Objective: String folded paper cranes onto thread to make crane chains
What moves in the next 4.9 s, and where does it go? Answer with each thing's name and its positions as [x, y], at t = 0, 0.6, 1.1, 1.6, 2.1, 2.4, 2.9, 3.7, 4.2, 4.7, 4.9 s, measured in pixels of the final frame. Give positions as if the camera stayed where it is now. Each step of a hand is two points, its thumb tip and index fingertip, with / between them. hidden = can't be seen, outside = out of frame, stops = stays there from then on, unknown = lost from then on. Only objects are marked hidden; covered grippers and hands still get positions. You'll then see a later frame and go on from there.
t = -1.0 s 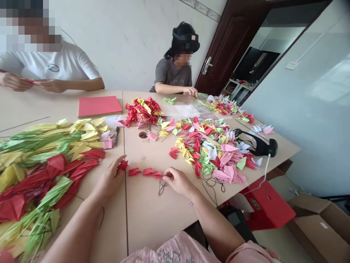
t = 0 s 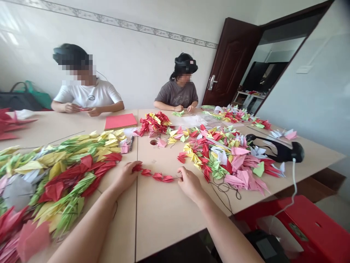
short red paper crane chain: [157, 176] [154, 176] [168, 162] stops
light green paper crane chain: [78, 191] [78, 191] [78, 191] [78, 191] [78, 210] [76, 192] [109, 179] [134, 147] [136, 135] stops
long red paper crane chain: [100, 172] [100, 172] [100, 172] [114, 176] [93, 172] stops
left hand: [141, 168]/[142, 163] [158, 171]/[159, 165] [140, 168]/[140, 158] [124, 179]/[122, 172] [95, 190]/[93, 183] [84, 173]/[80, 172] [106, 162]/[113, 163] [133, 141]/[139, 136] [133, 142]/[143, 131] [141, 147]/[142, 136] [148, 150]/[145, 141]
right hand: [183, 179]/[177, 174] [159, 195]/[150, 186] [167, 184]/[162, 173] [166, 187]/[161, 178] [166, 190]/[161, 181] [166, 188]/[161, 181] [164, 183]/[160, 176] [145, 158]/[141, 141] [150, 150]/[152, 134] [157, 144]/[156, 136] [155, 149]/[152, 140]

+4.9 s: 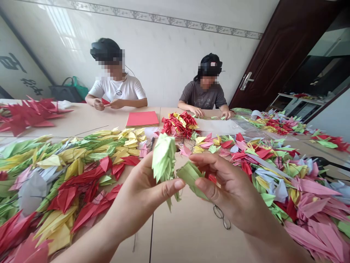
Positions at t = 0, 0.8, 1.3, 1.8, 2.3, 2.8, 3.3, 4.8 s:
light green paper crane chain: [174, 169] [196, 183] [191, 190] [190, 181] [195, 162] [196, 164] [193, 169] [205, 182]
left hand: [184, 181]/[179, 161] [195, 217]/[198, 179] [191, 197]/[202, 195] [188, 185]/[196, 175] [187, 183]/[185, 185] [183, 178]/[190, 187] [161, 151]/[167, 163] [187, 187]/[184, 185]
right hand: [195, 179]/[190, 159] [207, 164]/[204, 170] [218, 148]/[214, 159] [228, 139]/[219, 147] [225, 138]/[219, 145] [232, 139]/[224, 140] [232, 139]/[225, 139] [231, 137]/[227, 139]

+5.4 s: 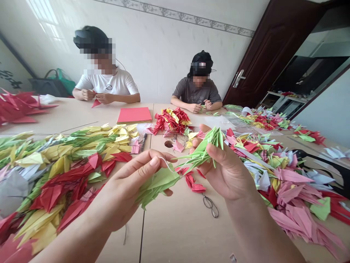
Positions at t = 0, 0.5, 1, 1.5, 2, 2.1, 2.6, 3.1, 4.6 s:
light green paper crane chain: [182, 168] [190, 163] [195, 163] [185, 177] [192, 168] [194, 167] [194, 155] [195, 164] [200, 152]
left hand: [163, 158]/[167, 170] [175, 178]/[176, 167] [167, 177]/[173, 181] [166, 174]/[168, 178] [164, 170]/[163, 177] [165, 168]/[162, 178] [163, 155]/[168, 146] [168, 175]/[173, 151] [150, 161]/[154, 161]
right hand: [205, 142]/[204, 128] [194, 155]/[205, 129] [185, 164]/[195, 131] [177, 180]/[182, 138] [199, 151]/[210, 120] [206, 144]/[214, 117] [228, 127]/[223, 117] [216, 134]/[209, 124] [202, 142]/[211, 123]

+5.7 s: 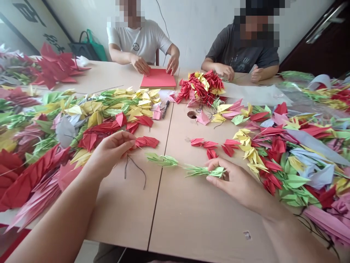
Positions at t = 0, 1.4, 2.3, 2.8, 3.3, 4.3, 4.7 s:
light green paper crane chain: [186, 167] [183, 176] [176, 177] [173, 180] [173, 178] [175, 180] [177, 183]
left hand: [139, 141]/[135, 140] [163, 175]/[159, 172] [175, 180]/[180, 173] [179, 190]/[183, 177] [175, 181]/[178, 173] [168, 177]/[178, 182] [181, 190]/[185, 176]
right hand: [207, 176]/[209, 173] [204, 186]/[195, 176] [199, 188]/[193, 177] [192, 195]/[191, 183] [202, 192]/[200, 184] [197, 193]/[197, 186] [195, 194]/[189, 186]

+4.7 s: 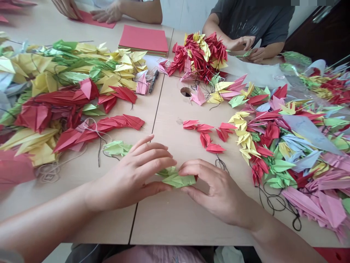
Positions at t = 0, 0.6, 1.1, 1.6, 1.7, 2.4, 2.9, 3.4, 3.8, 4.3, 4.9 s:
light green paper crane chain: [164, 173] [164, 166] [165, 170] [166, 170] [165, 171] [164, 176] [167, 173] [164, 171] [165, 172] [167, 178] hidden
left hand: [168, 182]/[174, 166] [157, 161]/[161, 160] [157, 166]/[164, 171] [163, 171]/[165, 170] [162, 172]/[164, 171] [170, 182]/[176, 164] [168, 177]/[173, 165] [142, 168]/[148, 143] [143, 158]/[148, 148] [156, 166]/[174, 141] unknown
right hand: [185, 185]/[178, 177] [197, 180]/[190, 178] [178, 187]/[175, 164] [186, 182]/[182, 168] [188, 177]/[185, 170] [177, 184]/[178, 164] [190, 181]/[176, 169] [188, 181]/[183, 175] [176, 188]/[176, 161] [170, 185]/[171, 154] unknown

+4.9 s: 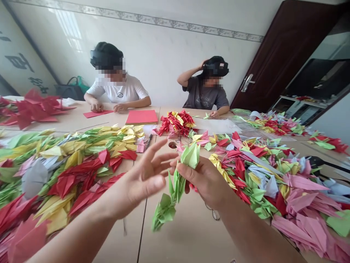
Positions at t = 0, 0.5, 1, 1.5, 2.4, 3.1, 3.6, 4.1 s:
light green paper crane chain: [175, 186] [173, 176] [171, 177] [171, 173] [165, 173] [157, 185] [157, 179] [161, 188]
left hand: [168, 177]/[171, 139] [172, 166]/[181, 164] [166, 159]/[184, 172] [169, 170]/[169, 185] [145, 167]/[148, 164] [152, 184]/[149, 189] [153, 179]/[145, 187] [159, 192]/[152, 197]
right hand: [176, 164]/[173, 171] [194, 148]/[189, 150] [185, 162]/[190, 158] [213, 141]/[217, 138] [210, 145]/[212, 141] [173, 166]/[172, 168] [178, 161]/[177, 170] [169, 175]/[170, 180]

